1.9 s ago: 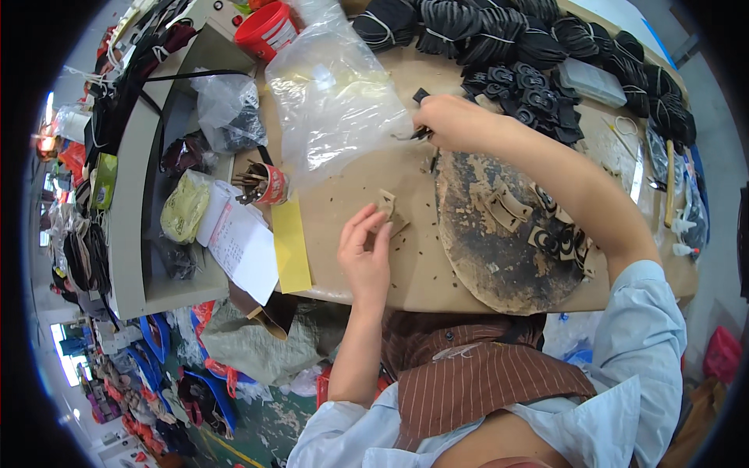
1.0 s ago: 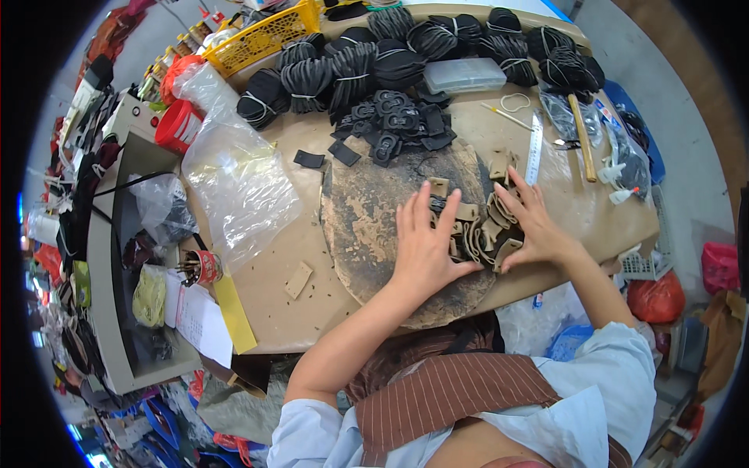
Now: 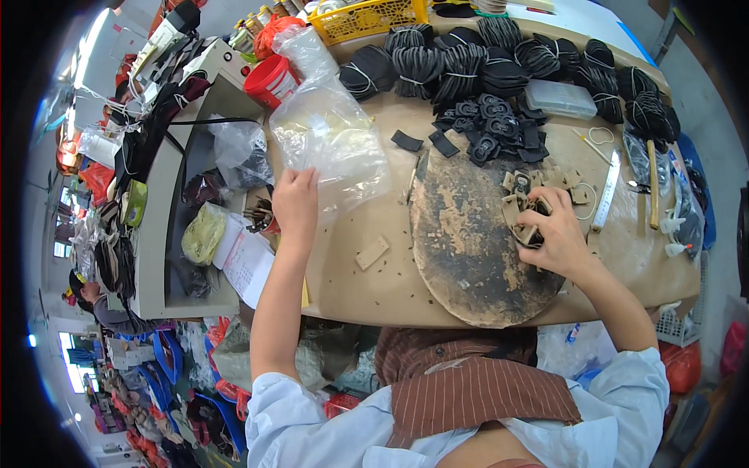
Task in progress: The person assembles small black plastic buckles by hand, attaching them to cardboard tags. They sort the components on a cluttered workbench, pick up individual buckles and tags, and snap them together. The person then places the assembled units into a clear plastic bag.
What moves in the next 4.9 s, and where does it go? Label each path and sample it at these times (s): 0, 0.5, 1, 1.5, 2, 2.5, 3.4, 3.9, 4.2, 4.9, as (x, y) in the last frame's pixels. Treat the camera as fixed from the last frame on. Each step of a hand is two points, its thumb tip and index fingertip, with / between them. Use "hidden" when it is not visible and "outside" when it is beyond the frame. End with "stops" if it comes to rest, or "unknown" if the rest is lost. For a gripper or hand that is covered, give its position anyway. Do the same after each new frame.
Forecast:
clear plastic bag: (330, 146) (351, 154) (316, 146) (331, 164) (325, 159) (325, 159) (325, 159) (325, 159) (325, 159) (321, 150)
bunch of tan tags with buckles: (532, 208) (544, 193) (392, 181) (345, 152) (345, 152) (345, 152) (345, 152) (345, 152) (354, 154) (385, 162)
left hand: (318, 179)/(309, 163) (393, 161)/(377, 134) (361, 142)/(356, 130) (324, 139)/(303, 123) (527, 270)/(525, 173) (536, 260)/(564, 184) (511, 239)/(514, 216) (415, 158)/(403, 136) (369, 162)/(368, 149) (378, 180)/(386, 157)
right hand: (528, 247)/(525, 223) (550, 185)/(555, 167) (362, 152)/(363, 149) (394, 171)/(386, 148) (577, 203)/(561, 172) (597, 237)/(604, 207) (569, 298)/(568, 249) (577, 302)/(582, 283) (576, 286)/(584, 259) (497, 233)/(499, 209)

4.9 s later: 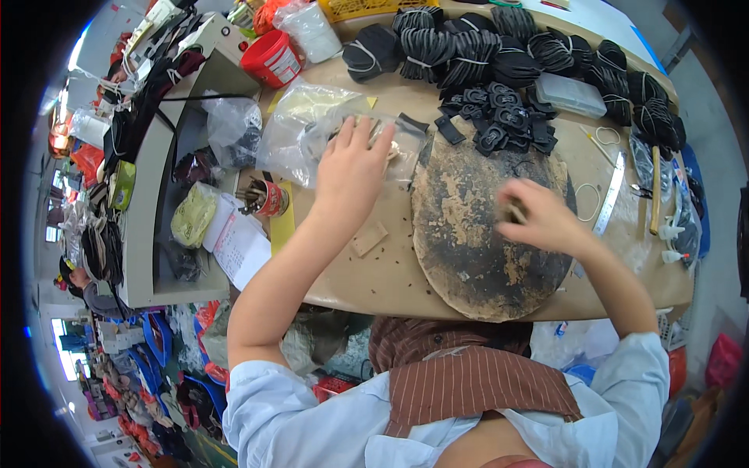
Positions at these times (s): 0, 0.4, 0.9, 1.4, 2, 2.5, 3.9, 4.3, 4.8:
clear plastic bag: (318, 131) (337, 143) stops
bunch of tan tags with buckles: (386, 146) (368, 149) stops
bunch of black tags with buckles: (500, 118) (500, 118) (506, 127) (525, 177) (512, 195) (513, 193) (515, 187) stops
left hand: (378, 165)/(388, 141) (382, 199)/(386, 166) (507, 114)/(479, 92) (507, 197)/(514, 169) (475, 247)/(487, 237) (462, 257)/(474, 246) (486, 258)/(493, 242) (562, 280)/(575, 261) (601, 334)/(604, 324)
right hand: (499, 226)/(502, 201) (429, 133)/(425, 111) (557, 99)/(537, 102) (553, 156)/(541, 133) (570, 192)/(565, 174) (585, 198)/(576, 180) (599, 211)/(596, 221) (569, 255)/(559, 262) (649, 282)/(642, 275)

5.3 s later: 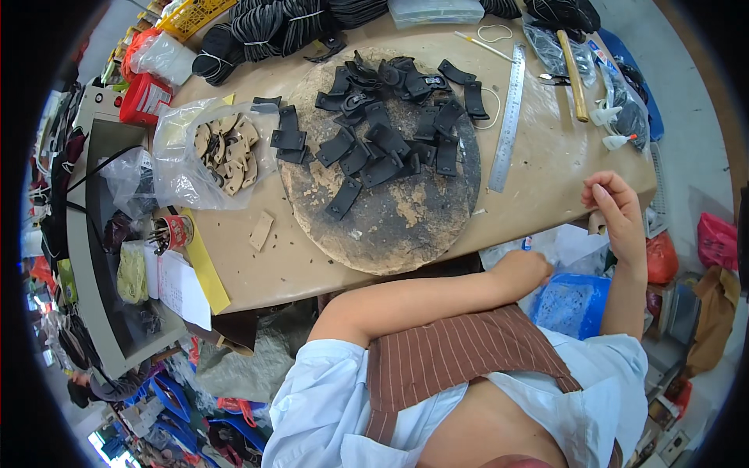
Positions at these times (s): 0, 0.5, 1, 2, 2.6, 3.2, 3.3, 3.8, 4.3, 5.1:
bunch of black tags with buckles: (380, 123) (380, 123) (378, 117) (365, 117) (365, 117) (365, 117) (365, 117) (365, 117) (368, 95) (361, 108)
left hand: (546, 281)/(547, 267) (534, 215)/(541, 209) (449, 181)/(456, 153) (423, 199)/(438, 175) (423, 195)/(425, 176) (465, 170)/(473, 155) (469, 156)/(475, 141) (519, 146)/(524, 132) (379, 126)/(366, 91) (357, 155)/(355, 135)
right hand: (597, 187)/(587, 183) (558, 216)/(552, 208) (455, 123)/(445, 92) (531, 95)/(530, 90) (442, 89)/(441, 65) (463, 93)/(462, 77) (450, 83)/(457, 69) (512, 89)/(518, 85) (411, 113)/(397, 65) (453, 132)/(439, 108)

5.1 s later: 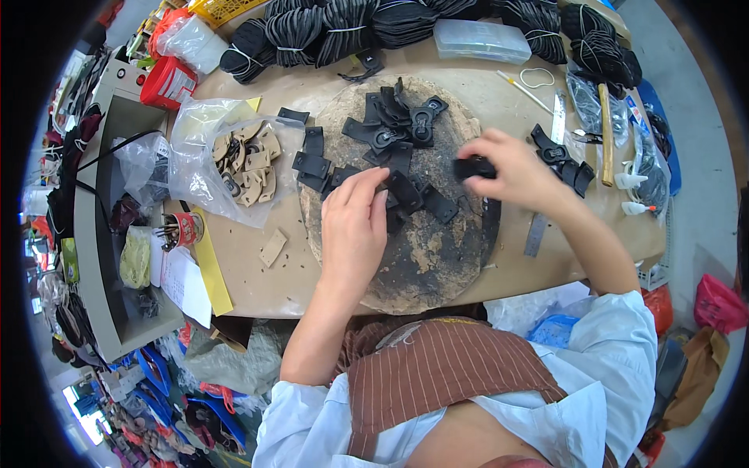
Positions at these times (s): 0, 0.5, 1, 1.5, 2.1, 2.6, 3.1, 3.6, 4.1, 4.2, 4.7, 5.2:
bunch of black tags with buckles: (392, 146) (386, 139) (380, 176) (371, 169) (390, 225) (520, 189) (495, 182) stops
left hand: (380, 195)/(381, 174) (413, 221)/(404, 184) (410, 252)/(417, 237) (485, 224)/(491, 209) (395, 251)/(371, 211) (460, 213)/(451, 170) (393, 219)/(398, 191) (453, 171)/(445, 142) (383, 159)/(379, 144) (399, 156)/(397, 143) (374, 177)/(349, 148) (334, 179)/(327, 163)
right hand: (479, 183)/(469, 154) (426, 129)/(426, 96) (463, 240)/(448, 215) (527, 225)/(510, 188) (426, 235)/(416, 199) (533, 175)/(531, 148) (428, 186)/(419, 174) (519, 135)/(510, 109) (439, 128)/(411, 114) (460, 136)/(438, 118) (501, 153)/(471, 117) (384, 111)/(364, 101)

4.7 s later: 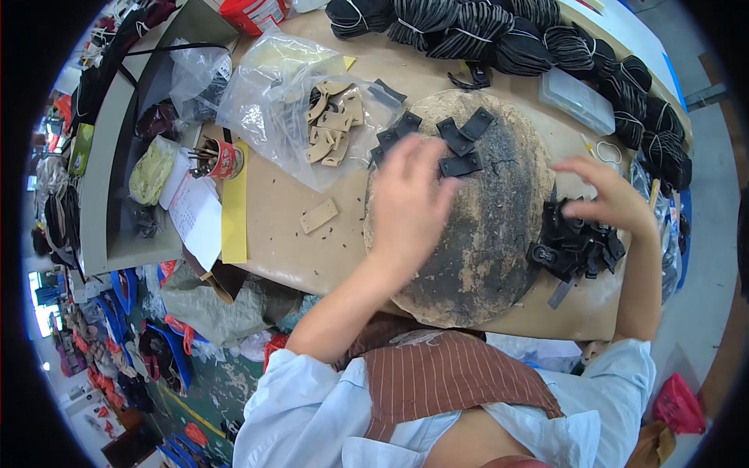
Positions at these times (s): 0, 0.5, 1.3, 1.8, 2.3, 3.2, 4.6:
black rectangular tag: (389, 92) (389, 92) (389, 92) (389, 92) (389, 92) hidden (427, 262)
black tag with buckle: (472, 77) (472, 77) (472, 77) (472, 75) (501, 160) (548, 166) (548, 166)
left hand: (456, 186)/(446, 150) (413, 171)/(413, 153) (481, 246)/(500, 224) (406, 196)/(387, 147) (499, 215)/(502, 174) (459, 160)/(471, 149) (416, 274)/(405, 256)
right hand: (569, 211)/(555, 168) (477, 126)/(461, 108) (526, 156)/(518, 132) (473, 81)/(478, 81) (523, 176)/(518, 171) (572, 265)/(566, 256) (448, 281)/(447, 258)

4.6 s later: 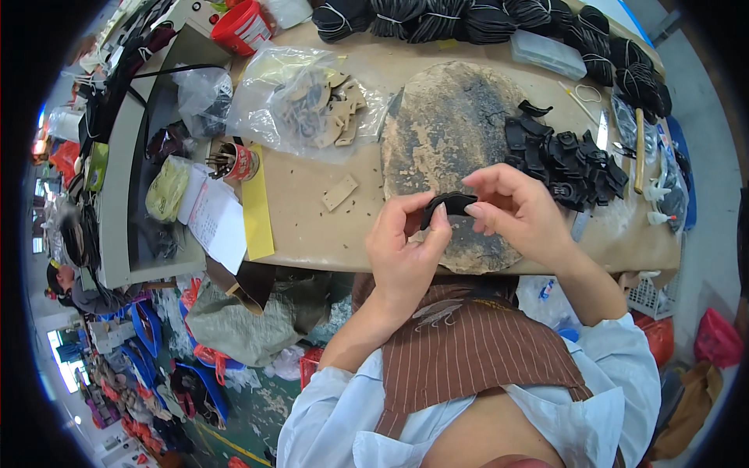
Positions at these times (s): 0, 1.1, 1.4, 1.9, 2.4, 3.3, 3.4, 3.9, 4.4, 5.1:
black rectangular tag: (449, 204) (453, 199) (451, 202) (460, 218) (462, 245) (446, 219) (447, 220) (453, 227) (465, 265) (511, 195)
small black plastic buckle: hidden hidden hidden hidden hidden hidden hidden hidden (474, 243) (444, 219)
left hand: (442, 213)/(428, 198) (446, 197)/(436, 191) (444, 198)/(434, 193) (452, 207)/(450, 180) (460, 232)/(466, 211) (439, 210)/(433, 200) (441, 211)/(434, 201) (447, 217)/(440, 206) (458, 258)/(473, 232) (426, 213)/(437, 197)
right hand: (472, 211)/(466, 191) (473, 202)/(480, 194) (471, 202)/(473, 196) (470, 198)/(460, 182) (487, 228)/(482, 217) (456, 208)/(448, 193) (456, 209)/(448, 192) (469, 211)/(459, 191) (479, 251)/(476, 238) (485, 219)/(482, 204)

